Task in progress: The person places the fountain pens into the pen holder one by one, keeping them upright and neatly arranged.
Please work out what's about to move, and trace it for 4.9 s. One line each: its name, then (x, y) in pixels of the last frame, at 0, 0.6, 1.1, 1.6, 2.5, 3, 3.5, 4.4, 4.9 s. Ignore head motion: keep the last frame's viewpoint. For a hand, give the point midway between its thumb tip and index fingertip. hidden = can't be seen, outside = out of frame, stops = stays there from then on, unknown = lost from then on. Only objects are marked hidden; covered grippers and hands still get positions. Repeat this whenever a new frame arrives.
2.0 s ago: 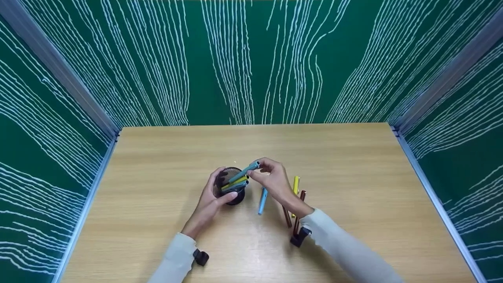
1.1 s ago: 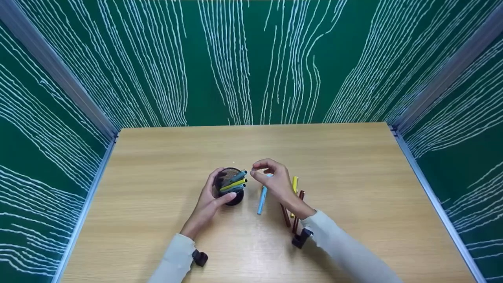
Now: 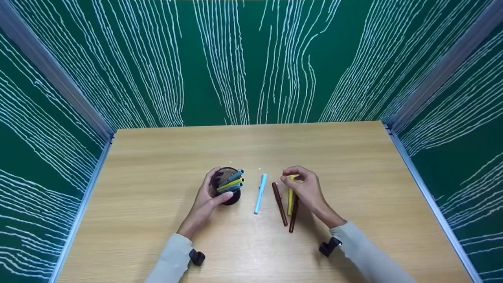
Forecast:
dark red fountain pen: (295, 211) (295, 211) (295, 211) (295, 211) (303, 211) (308, 203) (309, 202) (313, 194) (306, 187)
right hand: (292, 174) (306, 183) (311, 192) (312, 195) (313, 197) (314, 200) (316, 200) (324, 188) (318, 184)

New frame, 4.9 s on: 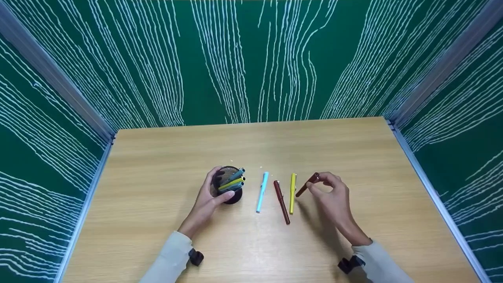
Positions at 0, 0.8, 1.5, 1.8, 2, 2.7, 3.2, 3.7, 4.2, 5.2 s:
dark red fountain pen: (307, 185) (293, 172) (270, 164) (260, 164) (255, 166) (245, 175) (243, 177) (238, 179) (230, 187) (230, 187)
right hand: (320, 181) (308, 169) (286, 160) (276, 159) (271, 161) (258, 171) (258, 172) (260, 172) (259, 171) (292, 172)

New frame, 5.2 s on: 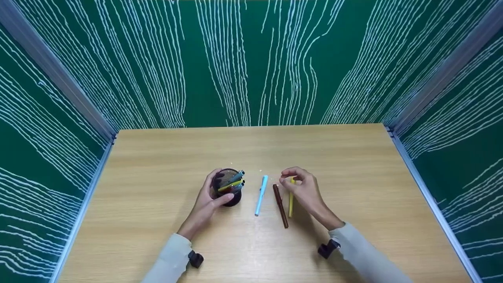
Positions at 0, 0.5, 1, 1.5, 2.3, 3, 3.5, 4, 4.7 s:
yellow fountain pen: (292, 197) (292, 197) (292, 197) (294, 196) (294, 190) (297, 189) (300, 189) (302, 188) (304, 181)
right hand: (291, 176) (305, 177) (309, 186) (302, 190) (301, 191) (299, 192) (299, 192) (302, 188) (309, 183)

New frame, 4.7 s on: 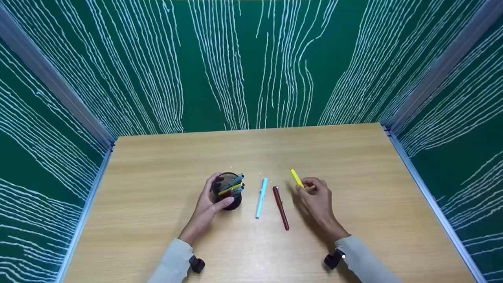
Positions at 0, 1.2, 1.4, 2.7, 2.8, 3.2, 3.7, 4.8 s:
yellow fountain pen: (299, 182) (301, 177) (300, 176) (283, 167) (282, 167) (271, 163) (256, 164) (241, 168)
right hand: (308, 184) (312, 176) (312, 176) (296, 165) (294, 164) (283, 161) (268, 161) (252, 165)

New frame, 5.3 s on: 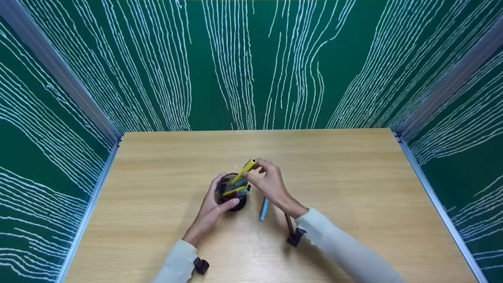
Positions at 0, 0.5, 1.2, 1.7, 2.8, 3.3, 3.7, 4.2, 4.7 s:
yellow fountain pen: (243, 172) (235, 180) stops
dark red fountain pen: (287, 216) (287, 216) (287, 216) (287, 216) (287, 211) (286, 211) (286, 210) (287, 204) (290, 200)
right hand: (255, 170) (254, 168) (279, 168) (295, 180) (294, 201) (291, 200) (292, 200) (293, 202) (296, 199)

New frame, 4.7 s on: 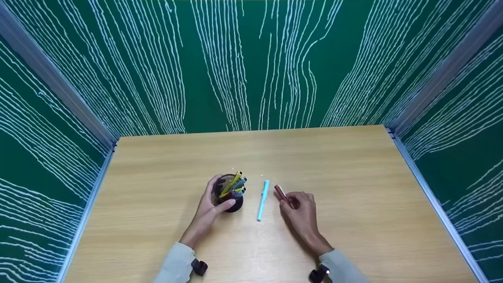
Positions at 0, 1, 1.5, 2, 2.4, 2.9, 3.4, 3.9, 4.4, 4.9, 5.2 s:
dark red fountain pen: (286, 199) (298, 188) (298, 181) (293, 175) (291, 172) (285, 169) (275, 168) (265, 168) (257, 171) (246, 178) (242, 182)
right hand: (293, 198) (309, 186) (310, 179) (306, 174) (304, 170) (299, 167) (289, 165) (279, 165) (270, 167) (259, 175) (255, 178)

